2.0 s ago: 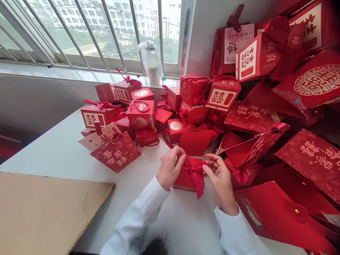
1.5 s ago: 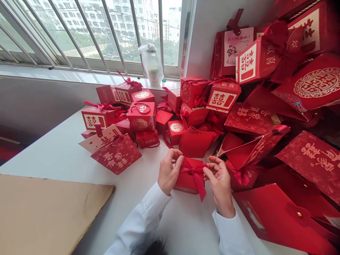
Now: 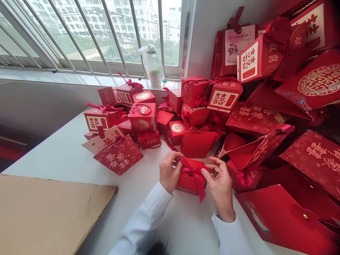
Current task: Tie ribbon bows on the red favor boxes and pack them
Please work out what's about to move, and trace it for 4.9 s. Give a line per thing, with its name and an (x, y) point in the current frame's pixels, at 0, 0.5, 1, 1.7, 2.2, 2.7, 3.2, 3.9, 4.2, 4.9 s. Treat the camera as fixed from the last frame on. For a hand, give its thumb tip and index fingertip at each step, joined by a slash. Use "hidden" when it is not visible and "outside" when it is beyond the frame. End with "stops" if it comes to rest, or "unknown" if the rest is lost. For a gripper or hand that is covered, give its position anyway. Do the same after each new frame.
red favor box with ribbon bow: (191, 176) (190, 178) (191, 177) (191, 178) (193, 182) (195, 183) (194, 157) (182, 138) (181, 136) (197, 153)
left hand: (181, 160)/(185, 160) (181, 162)/(183, 159) (179, 173)/(176, 172) (176, 172)/(176, 169) (179, 174)/(172, 175) (182, 164)/(187, 151) (187, 135)/(190, 107) (177, 154)/(160, 108) (180, 151)/(165, 112) (195, 174)/(192, 125)
right hand: (203, 168)/(209, 159) (203, 168)/(210, 160) (211, 179)/(211, 172) (203, 181)/(202, 174) (234, 183)/(228, 176) (218, 160)/(212, 151) (195, 128)/(200, 114) (214, 85)/(207, 84) (205, 114)/(204, 104) (224, 110)/(220, 92)

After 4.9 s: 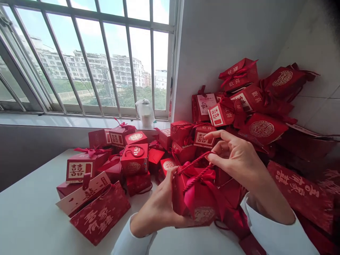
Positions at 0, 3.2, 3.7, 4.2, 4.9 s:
red favor box with ribbon bow: (197, 197) (192, 172) (178, 171) (171, 187) hidden
left hand: (199, 223)/(188, 167) (203, 211)/(178, 164) (185, 191)/(143, 154) (180, 204)/(138, 173) unknown
right hand: (210, 155)/(205, 141) (195, 188)/(201, 154) (176, 186)/(197, 152) unknown

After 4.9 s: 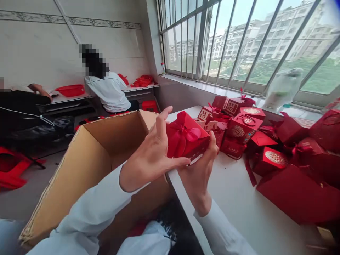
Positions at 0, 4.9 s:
red favor box with gold emblem and cord handles: (242, 130) (263, 203)
right hand: (179, 153)/(213, 133) (279, 222)/(292, 200)

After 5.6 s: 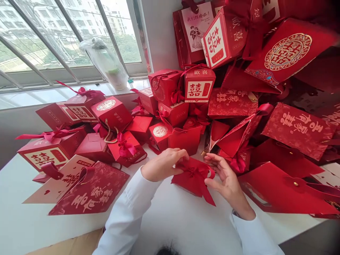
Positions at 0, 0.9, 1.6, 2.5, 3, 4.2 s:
left hand: (181, 169)/(188, 163) (179, 153)/(185, 154) (178, 158)/(185, 157) (177, 158)/(181, 160) (172, 166)/(175, 168) (162, 155)/(161, 151)
right hand: (207, 176)/(208, 156) (189, 190)/(183, 182) (191, 189)/(183, 182) (207, 194)/(202, 182) (206, 179)/(204, 173) (239, 171)/(238, 150)

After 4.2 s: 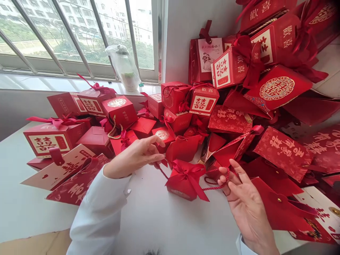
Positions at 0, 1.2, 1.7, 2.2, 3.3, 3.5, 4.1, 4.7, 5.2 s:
red favor box with gold emblem and cord handles: (185, 181) (191, 180) (189, 181) (192, 185) (214, 163) (207, 167) (210, 161) (193, 181) (189, 192)
left hand: (166, 156)/(164, 152) (180, 188)/(181, 188) (182, 173)/(181, 174) (196, 171)/(204, 175) (206, 185)/(186, 127) (198, 173)/(182, 127) (207, 188)/(200, 141) (168, 182)/(179, 160) (172, 191)/(184, 170)
right hand: (232, 180)/(233, 162) (203, 173)/(208, 158) (212, 170)/(215, 156) (202, 172)/(208, 154) (243, 128)/(242, 112) (257, 115)/(242, 107) (281, 122)/(255, 113) (213, 186)/(199, 160) (200, 194)/(190, 170)

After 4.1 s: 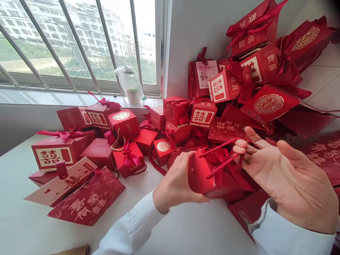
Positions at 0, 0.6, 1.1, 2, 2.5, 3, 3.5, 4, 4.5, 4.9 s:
red favor box with gold emblem and cord handles: (212, 174) (197, 195) (193, 206) (198, 205) (200, 204) (197, 211) (201, 208) (200, 210) (204, 195) (200, 193)
left hand: (211, 203)/(202, 153) (172, 196)/(183, 172) (176, 206)/(187, 183) (195, 178)/(195, 180) (196, 186)/(205, 188) (199, 188)/(212, 191) (201, 185)/(207, 191) (211, 195)/(212, 181) (212, 179)/(212, 169) (194, 164)/(203, 160)
right hand: (275, 137)/(251, 128) (217, 200)/(203, 173) (205, 208)/(194, 183) (216, 205)/(205, 178) (211, 204)/(205, 174) (203, 204)/(205, 173) (209, 197)/(208, 170) (213, 198)/(206, 167) (210, 190)/(202, 167) (232, 200)/(239, 177)

